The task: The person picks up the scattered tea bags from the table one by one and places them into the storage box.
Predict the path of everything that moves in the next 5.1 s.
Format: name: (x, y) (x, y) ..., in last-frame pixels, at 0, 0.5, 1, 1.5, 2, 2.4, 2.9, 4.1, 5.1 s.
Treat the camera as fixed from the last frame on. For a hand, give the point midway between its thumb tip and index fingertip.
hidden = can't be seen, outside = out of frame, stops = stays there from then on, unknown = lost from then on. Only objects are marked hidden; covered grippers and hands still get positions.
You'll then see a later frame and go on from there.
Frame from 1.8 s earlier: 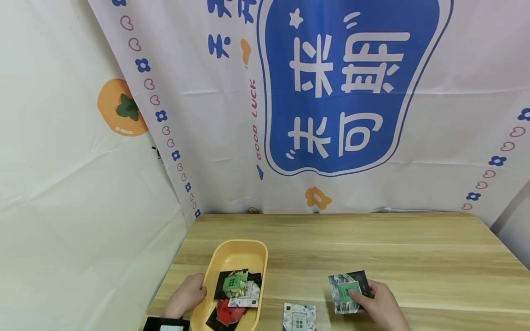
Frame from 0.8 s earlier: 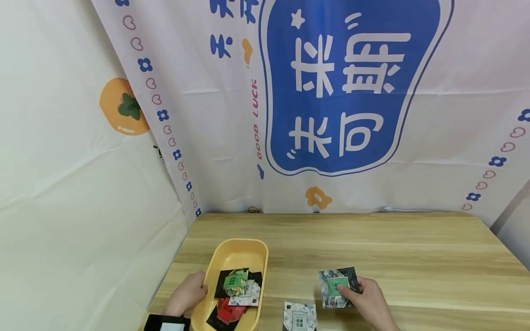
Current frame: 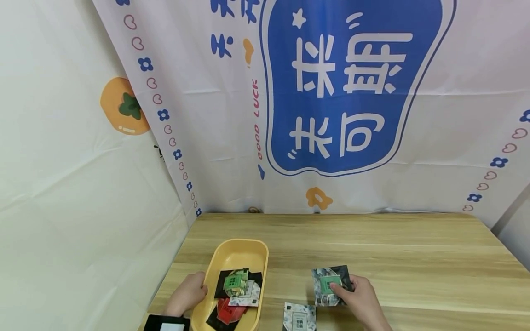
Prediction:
dark tea bag with green label: (331, 286) (327, 287) (324, 285) (321, 283) (319, 281) (314, 280) (309, 279) (298, 279) (287, 273)
right hand: (324, 285) (318, 285) (316, 285) (313, 283) (311, 280) (307, 279) (301, 278) (290, 278) (281, 273)

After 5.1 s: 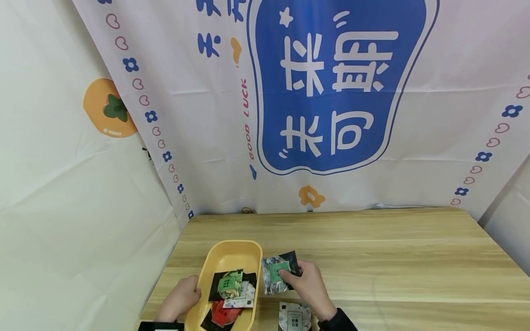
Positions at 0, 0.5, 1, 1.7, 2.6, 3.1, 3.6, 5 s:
dark tea bag with green label: (281, 273) (275, 272) (267, 274) (254, 274) (246, 279) (243, 281) stops
right hand: (275, 273) (276, 273) (267, 275) (254, 273) (244, 273) (242, 275) (244, 268) (283, 307)

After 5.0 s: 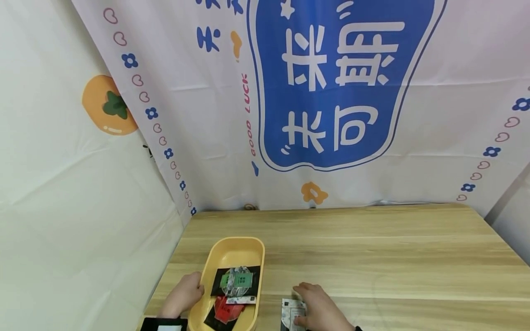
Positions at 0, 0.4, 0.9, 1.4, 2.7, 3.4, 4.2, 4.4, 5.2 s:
white and black tea bag: (292, 316) (291, 316) (299, 307) (305, 280) (299, 271) (292, 274) (284, 275) (282, 274) (271, 275)
right hand: (286, 305) (285, 311) (292, 303) (299, 278) (296, 268) (292, 269) (284, 269) (282, 269) (273, 271)

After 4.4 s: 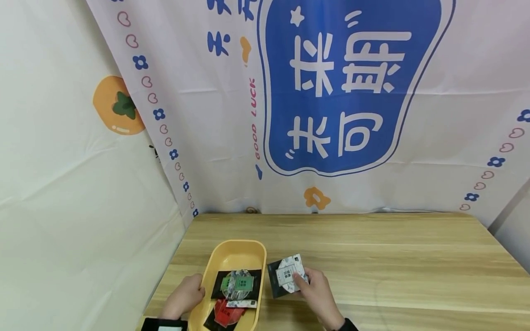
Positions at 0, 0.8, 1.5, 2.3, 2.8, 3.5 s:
white and black tea bag: (287, 276) (275, 277) (269, 279) (261, 279) (258, 280) hidden
right hand: (285, 273) (275, 275) (267, 275) (260, 275) (256, 276) unknown

